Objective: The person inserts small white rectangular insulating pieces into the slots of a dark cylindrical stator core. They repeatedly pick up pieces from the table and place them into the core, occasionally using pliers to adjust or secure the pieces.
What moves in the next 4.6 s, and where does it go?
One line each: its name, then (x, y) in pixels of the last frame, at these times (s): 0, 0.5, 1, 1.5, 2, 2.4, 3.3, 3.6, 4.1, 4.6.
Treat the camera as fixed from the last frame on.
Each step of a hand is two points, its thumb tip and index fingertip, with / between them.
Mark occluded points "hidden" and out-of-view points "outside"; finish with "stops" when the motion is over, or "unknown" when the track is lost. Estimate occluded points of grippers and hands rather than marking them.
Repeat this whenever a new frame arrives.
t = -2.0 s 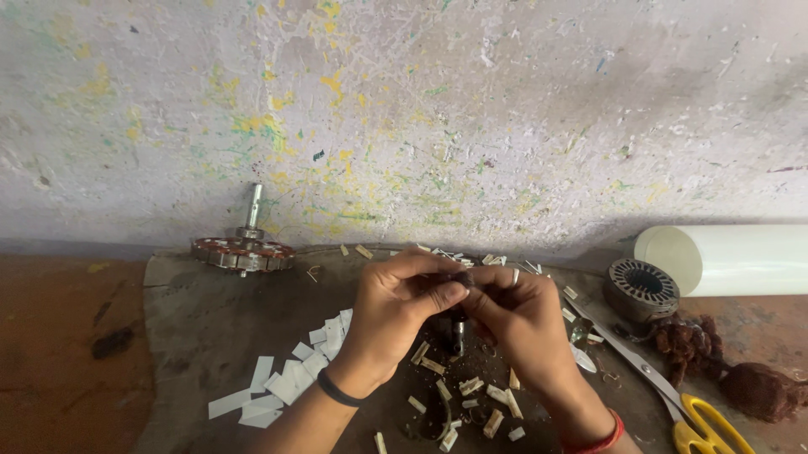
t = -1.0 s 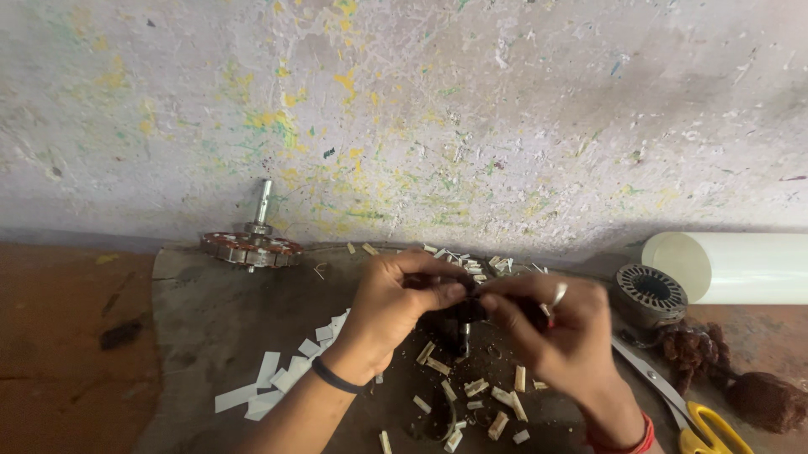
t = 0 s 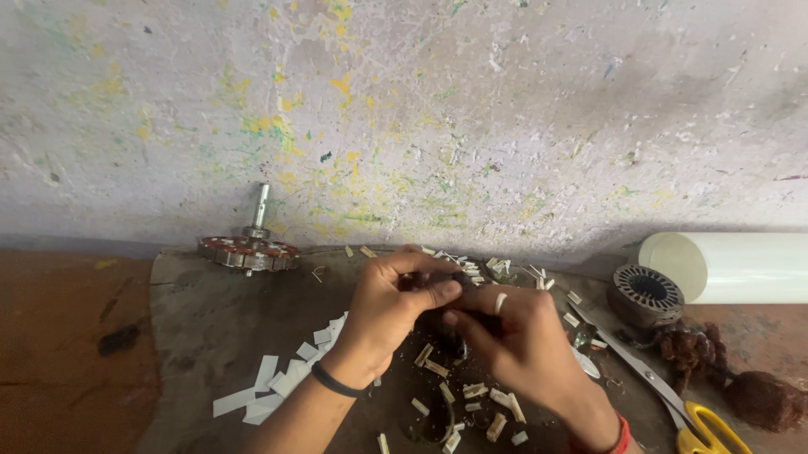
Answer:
small dark ball of wire: (461, 281) (463, 284) (468, 299) (462, 280) (471, 291) (480, 302) (459, 283) (469, 297) (475, 299) (466, 285)
left hand: (462, 294)/(460, 273) (462, 295)/(460, 275) (467, 307)/(465, 285) (461, 290)/(458, 271) (467, 302)/(465, 283) (473, 309)/(471, 290) (456, 292)/(453, 273) (465, 308)/(466, 288) (467, 310)/(467, 289) (457, 295)/(460, 277)
right hand: (461, 321)/(460, 312) (457, 308)/(459, 297) (484, 297)/(489, 289) (455, 327)/(462, 318) (466, 301)/(474, 305) (499, 281)/(498, 271) (463, 325)/(462, 315) (475, 298)/(472, 286) (489, 287)/(489, 279) (476, 292)/(466, 276)

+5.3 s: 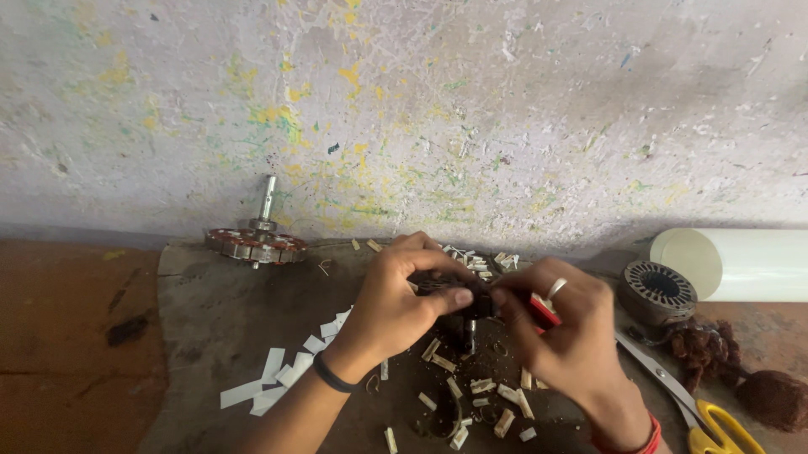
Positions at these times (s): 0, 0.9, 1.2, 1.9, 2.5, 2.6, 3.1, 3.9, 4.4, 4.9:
small dark ball of wire: (478, 293) (478, 273) (501, 361) (450, 291) (445, 284) (425, 274) (443, 363) (410, 417) outside (380, 411)
left hand: (472, 304)/(472, 280) (469, 281)/(473, 265) (489, 360)/(499, 344) (436, 300)/(446, 278) (433, 293)/(442, 273) (416, 288)/(426, 273) (425, 362)/(443, 347) outside/(382, 447) (361, 453)/(386, 437) (354, 405)/(388, 392)
right hand: (503, 293)/(506, 287) (485, 321)/(482, 294) (497, 352)/(485, 330) (479, 278)/(485, 262) (499, 261)/(502, 261) (501, 272)/(502, 277) (498, 361)/(501, 349) (459, 327)/(461, 313) (496, 264)/(500, 253) (482, 343)/(469, 343)

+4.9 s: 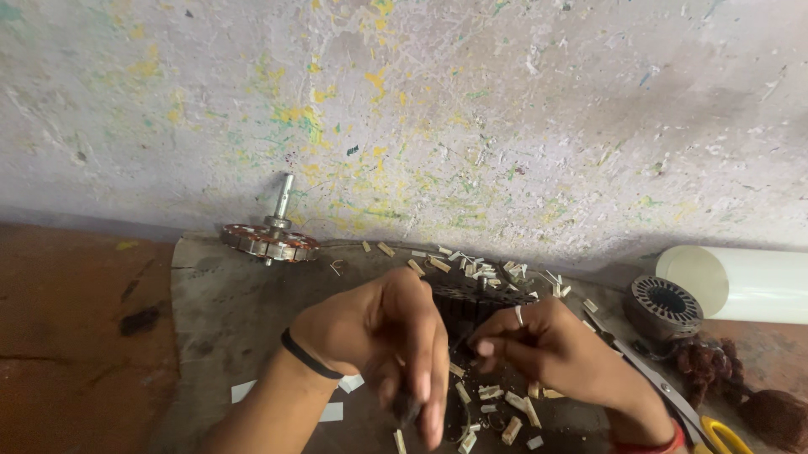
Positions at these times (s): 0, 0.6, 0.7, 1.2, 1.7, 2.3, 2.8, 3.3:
small dark ball of wire: (407, 406) (444, 269) (445, 266) (441, 257) (455, 250) (482, 276) (476, 268) (496, 302)
left hand: (381, 399)/(414, 388) (429, 277)/(443, 258) (432, 275)/(446, 259) (427, 265)/(438, 250) (450, 260)/(451, 244) (475, 278)/(479, 263) (475, 277)/(478, 255) (487, 308)/(491, 287)
right hand: (492, 345)/(479, 346) (463, 332)/(456, 341) (503, 300)/(490, 303) (542, 429)/(533, 441) (520, 279)/(519, 263) (489, 293)/(484, 278) (478, 299)/(469, 291) (513, 283)/(513, 277)

